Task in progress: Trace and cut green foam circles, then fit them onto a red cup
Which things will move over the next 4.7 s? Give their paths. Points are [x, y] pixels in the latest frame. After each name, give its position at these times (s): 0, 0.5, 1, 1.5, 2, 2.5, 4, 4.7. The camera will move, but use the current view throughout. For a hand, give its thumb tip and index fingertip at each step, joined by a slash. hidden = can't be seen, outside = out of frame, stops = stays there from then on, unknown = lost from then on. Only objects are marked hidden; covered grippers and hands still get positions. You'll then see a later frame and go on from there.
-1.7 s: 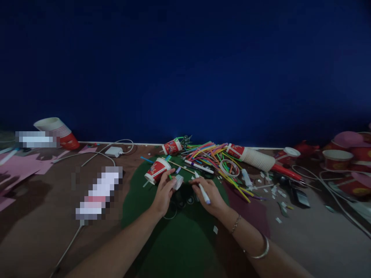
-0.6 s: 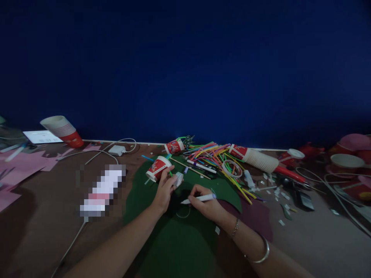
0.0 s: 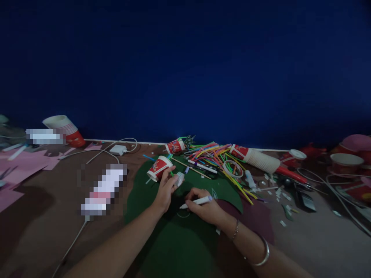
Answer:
right hand: [187, 201]/[189, 204] [189, 192]/[189, 196] [188, 194]/[194, 197] [185, 200]/[190, 202] [185, 201]/[191, 203] [185, 201]/[190, 202] [189, 199]/[193, 200] [189, 201]/[193, 202]

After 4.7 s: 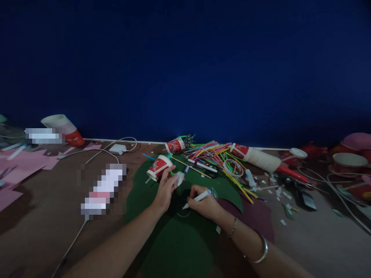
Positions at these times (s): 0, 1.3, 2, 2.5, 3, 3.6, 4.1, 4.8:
white marker pen: [197, 199] [209, 187] [199, 194] stops
right hand: [189, 200]/[193, 201] [201, 181]/[206, 188] [190, 194]/[195, 197] [190, 194]/[194, 197] [190, 194]/[194, 197] [190, 192]/[194, 195] [193, 192]/[197, 194] [194, 193]/[198, 195]

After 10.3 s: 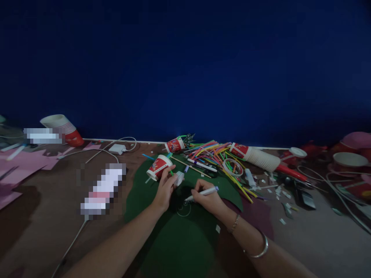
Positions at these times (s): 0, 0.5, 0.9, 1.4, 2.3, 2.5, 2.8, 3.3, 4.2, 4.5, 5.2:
right hand: [191, 192]/[197, 195] [186, 199]/[191, 199] [186, 198]/[191, 199] [193, 191]/[198, 195] stops

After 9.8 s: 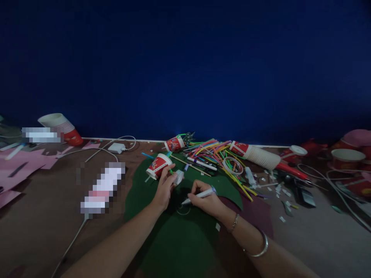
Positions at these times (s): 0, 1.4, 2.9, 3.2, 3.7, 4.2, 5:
white marker pen: [199, 196] [196, 196] [201, 189] [199, 192] stops
right hand: [189, 194]/[195, 197] [185, 198]/[191, 198] [192, 183]/[192, 189] [189, 189]/[191, 192] stops

